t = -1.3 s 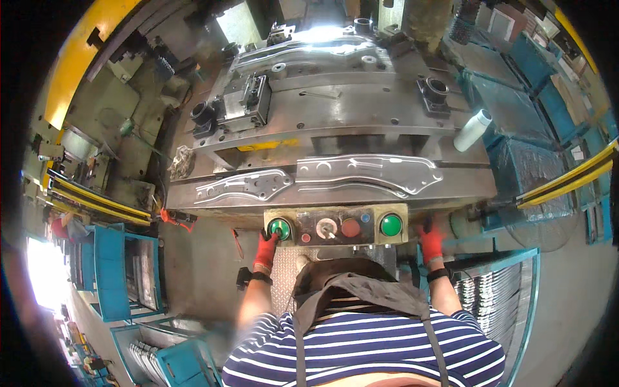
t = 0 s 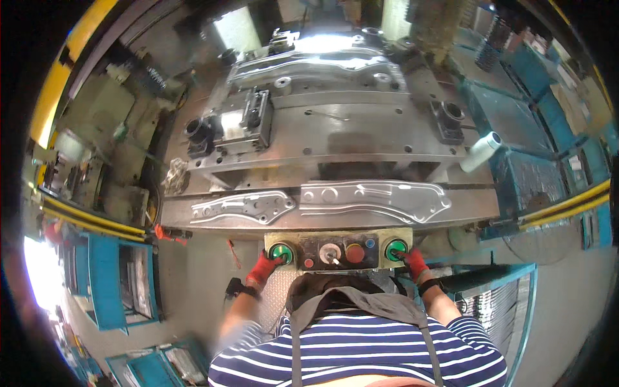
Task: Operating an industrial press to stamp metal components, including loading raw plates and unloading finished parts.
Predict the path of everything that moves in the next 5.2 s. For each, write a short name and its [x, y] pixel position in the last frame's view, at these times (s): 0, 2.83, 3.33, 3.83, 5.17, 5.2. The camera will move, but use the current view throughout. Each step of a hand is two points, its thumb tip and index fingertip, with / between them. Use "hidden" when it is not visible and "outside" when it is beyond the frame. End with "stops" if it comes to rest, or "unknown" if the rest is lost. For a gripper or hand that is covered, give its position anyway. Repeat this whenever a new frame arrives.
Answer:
stamped metal plate: [314, 66] [314, 66] [318, 62] [319, 58] [245, 210] [244, 209]
stamped metal plate: [375, 197] [389, 139] [381, 120] [386, 114] [322, 56] [317, 57]
left hand: [283, 259]/[276, 246] [404, 197]/[391, 153] [319, 93]/[319, 57] [297, 66]/[309, 40] [244, 219]/[239, 191] [243, 220]/[238, 192]
right hand: [397, 252]/[399, 247] [396, 122]/[389, 108] [378, 118]/[374, 99] [390, 103]/[382, 101] [342, 77]/[329, 55] [336, 75]/[325, 54]

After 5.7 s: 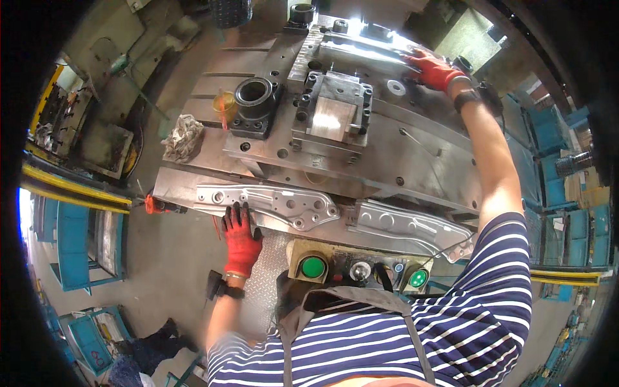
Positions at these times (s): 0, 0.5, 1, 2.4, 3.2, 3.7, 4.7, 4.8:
stamped metal plate: [392, 53] [409, 72] stops
stamped metal plate: [416, 228] [416, 228] [416, 228] [420, 232] [423, 223] [482, 185] [488, 205] [482, 204]
left hand: [259, 231]/[245, 203] [287, 253]/[270, 233] [295, 254]/[284, 236] [297, 256]/[280, 241] [406, 283]/[418, 256] [462, 253]/[470, 213] [481, 249]/[495, 208] [465, 188]/[474, 146]
right hand: [407, 74]/[401, 57] [446, 174]/[459, 148] [408, 271]/[418, 266] [422, 253]/[435, 228] [438, 238]/[443, 230] [482, 171]/[479, 175] [494, 190]/[485, 178] [496, 195]/[485, 182]

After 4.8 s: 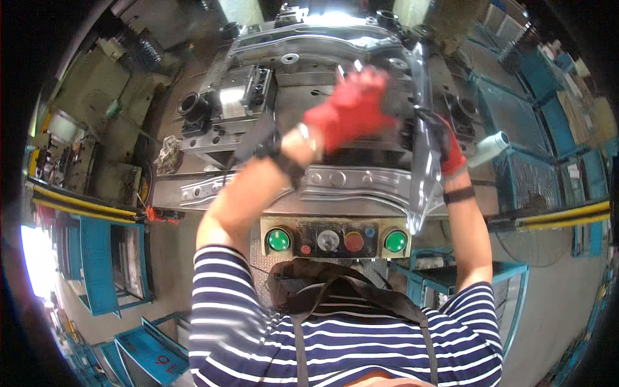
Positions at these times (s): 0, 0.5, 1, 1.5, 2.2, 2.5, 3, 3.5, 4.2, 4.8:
stamped metal plate: [319, 43] [325, 40] [248, 123] [237, 191] [237, 186] stops
stamped metal plate: [424, 135] [425, 128] [429, 139] [436, 132] [317, 33] [308, 36] [320, 43] stops
left hand: [389, 122]/[384, 78] [332, 31]/[332, 25] [230, 123]/[236, 87] [223, 196]/[227, 172] [226, 203]/[211, 181] [230, 202]/[215, 183] [258, 233]/[240, 217] [275, 237]/[267, 225] stops
right hand: [434, 119]/[417, 111] [427, 118]/[416, 116] [436, 119]/[421, 109] [433, 117]/[424, 107] [339, 45]/[318, 30] [331, 46]/[312, 36] [386, 139]/[387, 108] [391, 241]/[402, 234] [393, 239]/[403, 232] [393, 221]/[399, 195]

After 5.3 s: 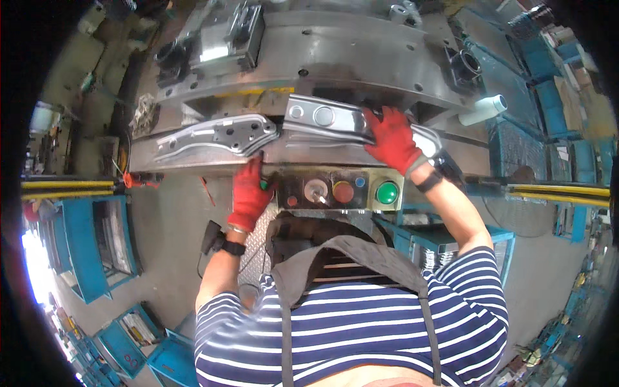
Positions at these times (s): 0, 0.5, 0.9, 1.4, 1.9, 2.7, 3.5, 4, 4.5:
stamped metal plate: outside outside outside outside [274, 12] [214, 140] stops
stamped metal plate: [360, 126] [432, 66] [428, 64] [417, 68] [425, 72] [424, 47] outside outside outside
left hand: [275, 184]/[258, 154] [446, 156]/[426, 80] [436, 138]/[422, 78] outside [254, 21]/outside [207, 143]/[209, 118] [213, 166]/[198, 143] [247, 186]/[222, 173] [259, 189]/[237, 175]
right hand: [372, 145]/[367, 109] [431, 31]/[417, 25] [432, 39]/[415, 40] [428, 41]/[413, 41] [444, 47]/[428, 42] [420, 36]/[413, 30] outside [405, 101]/[409, 72] [382, 197]/[391, 187]

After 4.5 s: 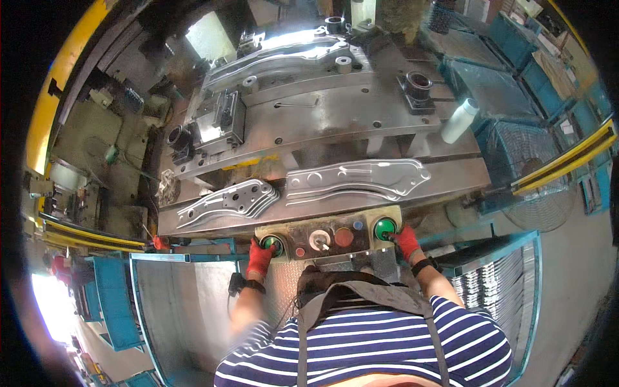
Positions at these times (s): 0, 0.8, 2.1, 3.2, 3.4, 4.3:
stamped metal plate: [280, 61] [280, 61] [280, 61] [280, 61] [275, 54] [200, 200]
stamped metal plate: [358, 179] [358, 179] [369, 145] [377, 111] [383, 107] [389, 94]
left hand: [274, 247]/[254, 236] [274, 245]/[258, 234] [353, 225]/[341, 174] [300, 82]/[289, 55] [260, 47]/[267, 46] [187, 211]/[174, 183]
right hand: [389, 236]/[396, 224] [388, 232]/[391, 223] [360, 128]/[360, 103] [377, 73]/[363, 79] [385, 78]/[375, 76] [388, 65]/[376, 65]

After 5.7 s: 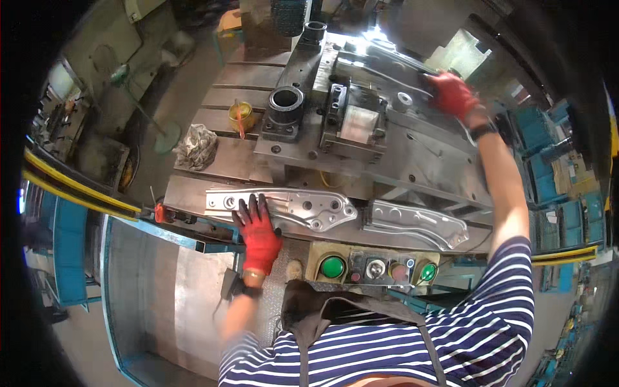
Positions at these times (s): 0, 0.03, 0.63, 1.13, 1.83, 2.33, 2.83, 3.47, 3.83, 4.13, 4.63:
stamped metal plate: [421, 73] [410, 72] [395, 74] [408, 82] stops
stamped metal plate: [416, 223] [416, 223] [416, 223] [416, 223] [416, 223] [416, 223] [416, 223] [420, 200] [482, 183] [476, 171] [470, 179]
left hand: [280, 230]/[260, 198] [279, 233]/[258, 201] [284, 255]/[264, 231] [318, 262]/[303, 248] [292, 253]/[279, 241] [299, 244]/[291, 235] [311, 260]/[291, 245] [394, 271]/[394, 239] [490, 245]/[492, 198] [493, 207]/[493, 169] [481, 180]/[476, 132]
right hand: [433, 99]/[428, 78] [428, 95]/[422, 74] [405, 90]/[400, 74] [446, 261]/[453, 251] [411, 263]/[413, 258] [411, 262]/[415, 259] [434, 251]/[448, 231] [428, 228]/[439, 198] [487, 167]/[477, 158] [483, 145]/[473, 142] [485, 153]/[476, 153]

